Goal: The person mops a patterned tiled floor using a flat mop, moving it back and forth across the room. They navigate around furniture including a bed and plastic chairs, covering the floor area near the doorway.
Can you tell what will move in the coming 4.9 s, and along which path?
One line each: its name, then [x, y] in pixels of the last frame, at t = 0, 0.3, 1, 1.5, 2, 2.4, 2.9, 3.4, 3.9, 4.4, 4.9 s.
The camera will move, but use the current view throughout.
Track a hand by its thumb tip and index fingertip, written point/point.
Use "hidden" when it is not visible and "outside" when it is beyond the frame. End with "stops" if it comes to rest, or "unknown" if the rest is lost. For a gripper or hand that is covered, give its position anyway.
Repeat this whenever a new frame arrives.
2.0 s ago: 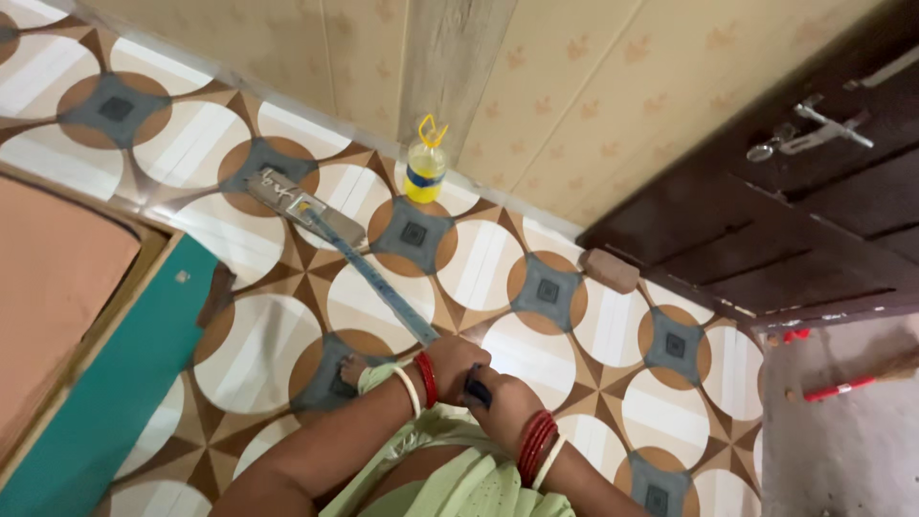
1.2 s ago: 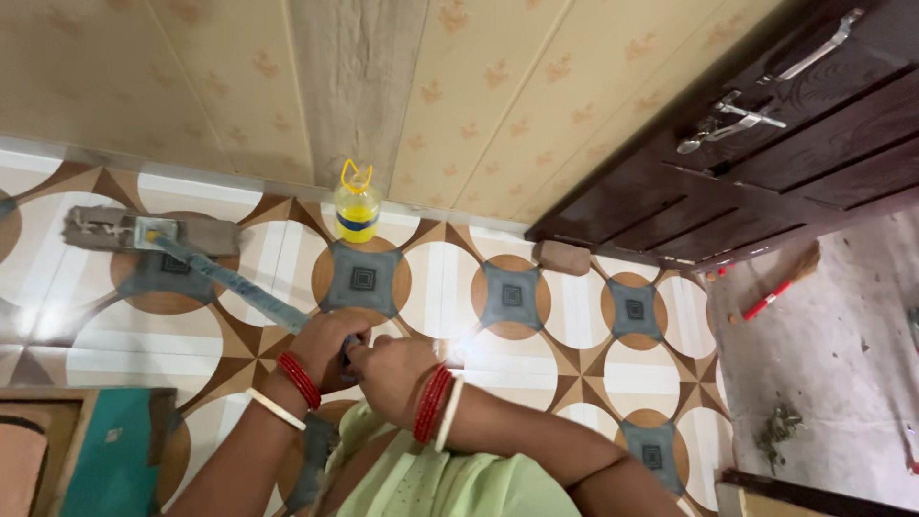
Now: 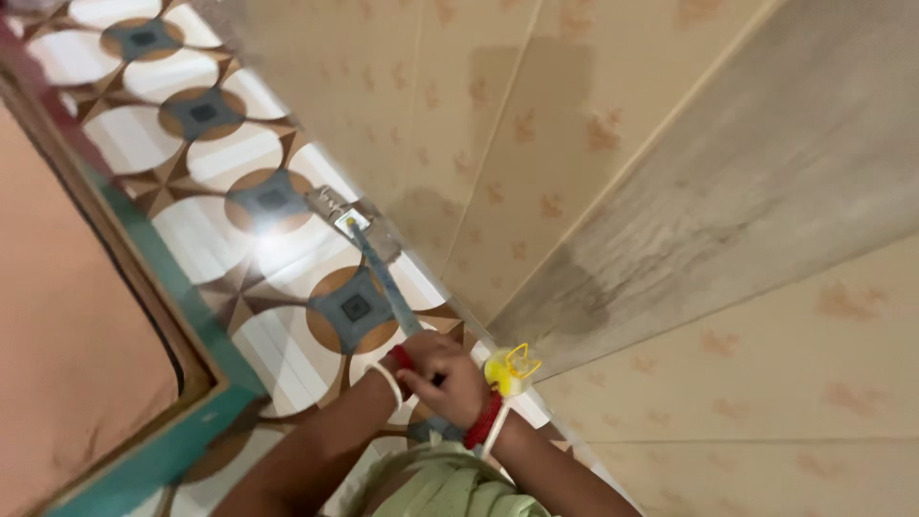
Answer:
flat mop with blue handle: [385, 284] [397, 284] [336, 168] [291, 116] [273, 90] [281, 60] [275, 28] [252, 9] outside outside outside
left hand: [450, 367]/[448, 364] [464, 384]/[464, 381] [412, 251]/[407, 246] [372, 191]/[359, 184] [357, 179]/[349, 179] [357, 136]/[351, 136] [350, 99]/[347, 100] [332, 84]/[326, 79] [284, 45]/[277, 44] outside [256, 4]/[251, 1]
right hand: [402, 377]/[430, 388] [426, 390]/[462, 397] [376, 234]/[401, 243] [329, 167]/[351, 178] [283, 133]/[312, 141] [308, 92]/[329, 103] [316, 57]/[335, 71] [293, 32]/[314, 45] outside/[259, 3] outside outside

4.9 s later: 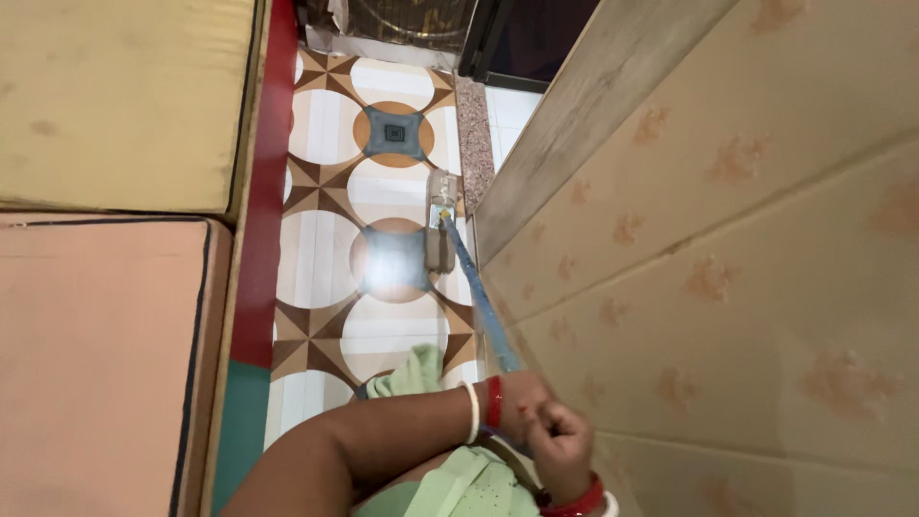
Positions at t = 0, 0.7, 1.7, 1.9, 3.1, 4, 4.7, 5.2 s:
flat mop with blue handle: [480, 297] [487, 132] [448, 229] [438, 279] [416, 363] outside [347, 443] outside
left hand: [539, 447]/[534, 431] [508, 230]/[505, 225] [526, 360]/[530, 347] [533, 435]/[528, 422] [492, 514]/[486, 495] outside outside outside
right hand: [527, 411]/[550, 441] [493, 190]/[508, 209] [526, 319]/[530, 338] [572, 403]/[569, 426] [510, 455]/[508, 486] outside outside outside

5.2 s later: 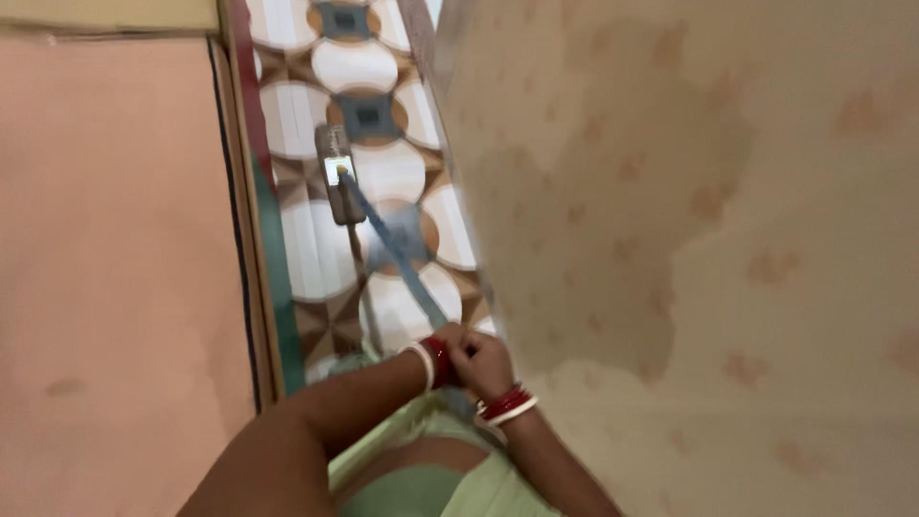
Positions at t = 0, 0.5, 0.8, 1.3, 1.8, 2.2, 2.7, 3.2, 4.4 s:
flat mop with blue handle: [392, 251] [441, 366] [407, 345] [330, 261] [346, 394] outside outside [259, 426] outside
left hand: [471, 374]/[463, 367] outside/[568, 504] [547, 514]/[541, 493] [406, 392]/[392, 387] outside outside outside outside outside
right hand: [448, 340]/[461, 351] [582, 475]/[600, 507] [528, 455]/[553, 490] [351, 372]/[377, 385] [424, 512]/outside outside outside outside outside

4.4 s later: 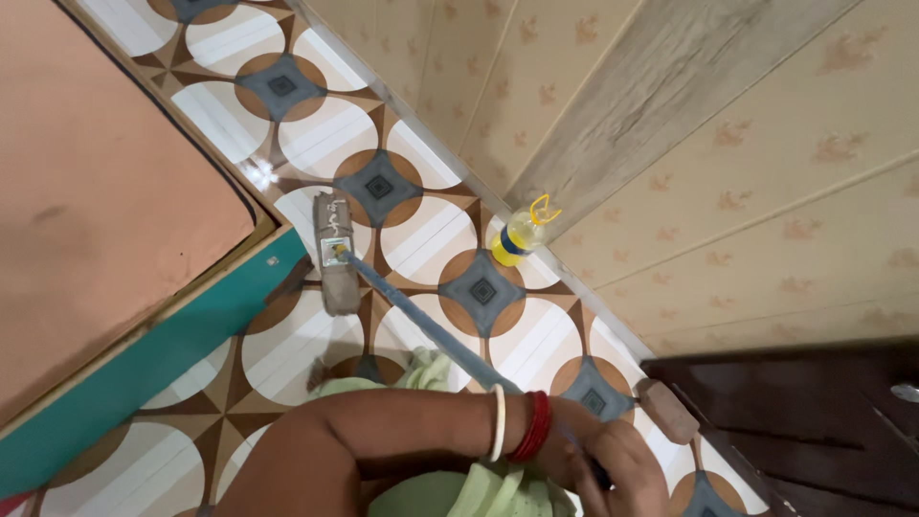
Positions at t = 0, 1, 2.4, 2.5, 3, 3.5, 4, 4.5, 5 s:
flat mop with blue handle: [431, 330] [306, 211] [513, 403] [508, 355] [501, 296] [544, 326] [567, 397] [464, 467] outside
left hand: [599, 491]/[597, 479] [377, 344]/[374, 334] outside [629, 505]/[616, 490] [537, 345]/[534, 326] [597, 356]/[586, 344] [644, 391]/[622, 386] [538, 413]/[518, 416] [433, 430]/[410, 426]
right hand: [574, 458]/[591, 454] [329, 326]/[355, 331] outside [614, 471]/[648, 487] [633, 364]/[658, 358] [704, 384]/[722, 378] [759, 387]/[780, 388] [619, 396]/[644, 387] [460, 464]/[459, 443]

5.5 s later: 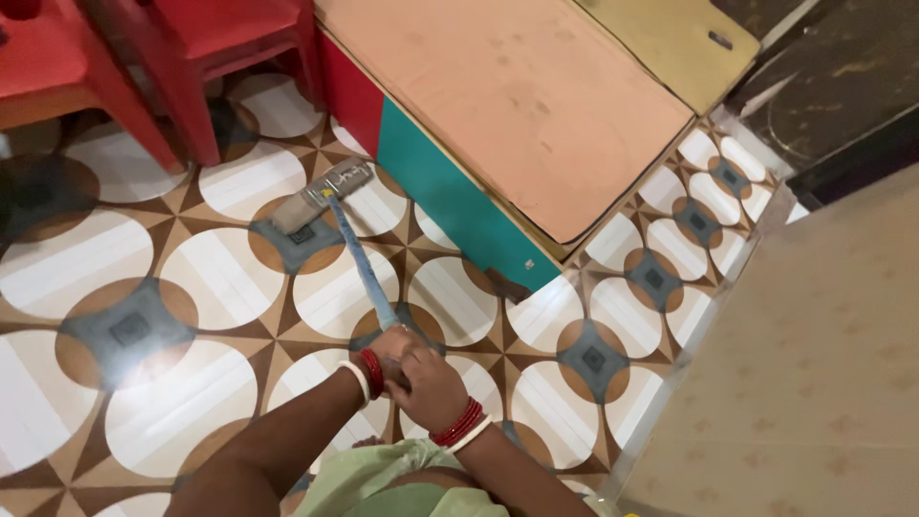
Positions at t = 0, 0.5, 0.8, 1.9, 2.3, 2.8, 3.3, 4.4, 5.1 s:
flat mop with blue handle: [362, 266] [419, 393] [426, 395] [347, 209] [388, 310] [459, 431] [401, 390] [268, 357] [247, 436]
left hand: [425, 371]/[421, 362] [522, 473]/[522, 449] [513, 475]/[504, 465] [440, 280]/[434, 278] [496, 354]/[492, 349] [622, 451]/[607, 444] [543, 424]/[531, 430] [383, 424]/[375, 426] [395, 488]/[383, 486]
right hand: [391, 385]/[401, 360] outside/[486, 479] outside [392, 274]/[412, 270] [466, 387]/[487, 378] [606, 471]/[642, 470] [540, 452]/[571, 444] [342, 470]/[365, 456] outside

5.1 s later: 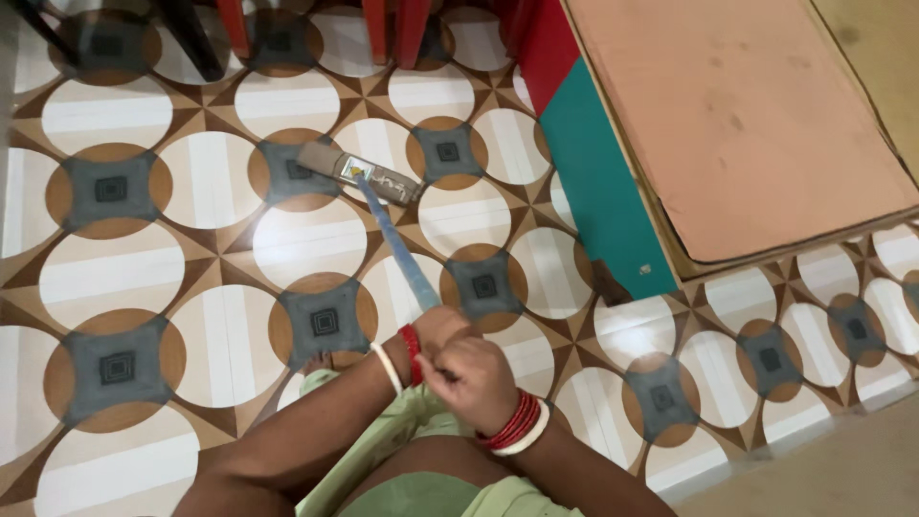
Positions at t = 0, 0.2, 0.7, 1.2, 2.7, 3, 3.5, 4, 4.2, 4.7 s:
flat mop with blue handle: [396, 244] [370, 202] [306, 146] [229, 248] [122, 150] [55, 171] [182, 120] [222, 166] [236, 226] [283, 217]
left hand: [469, 362]/[460, 356] [436, 323]/[428, 317] [361, 273]/[352, 270] [305, 391]/[295, 384] [178, 315]/[182, 302] [115, 368]/[133, 348] [227, 282]/[234, 274] [318, 317]/[310, 313] [375, 371]/[361, 363] [431, 349]/[409, 335]
right hand: [420, 363]/[452, 377] [377, 307]/[404, 320] [290, 237]/[303, 218] [183, 378]/[198, 367] [80, 239]/[89, 257] outside [151, 221]/[163, 234] [280, 273]/[289, 279] [357, 328]/[367, 330] [427, 301]/[440, 307]

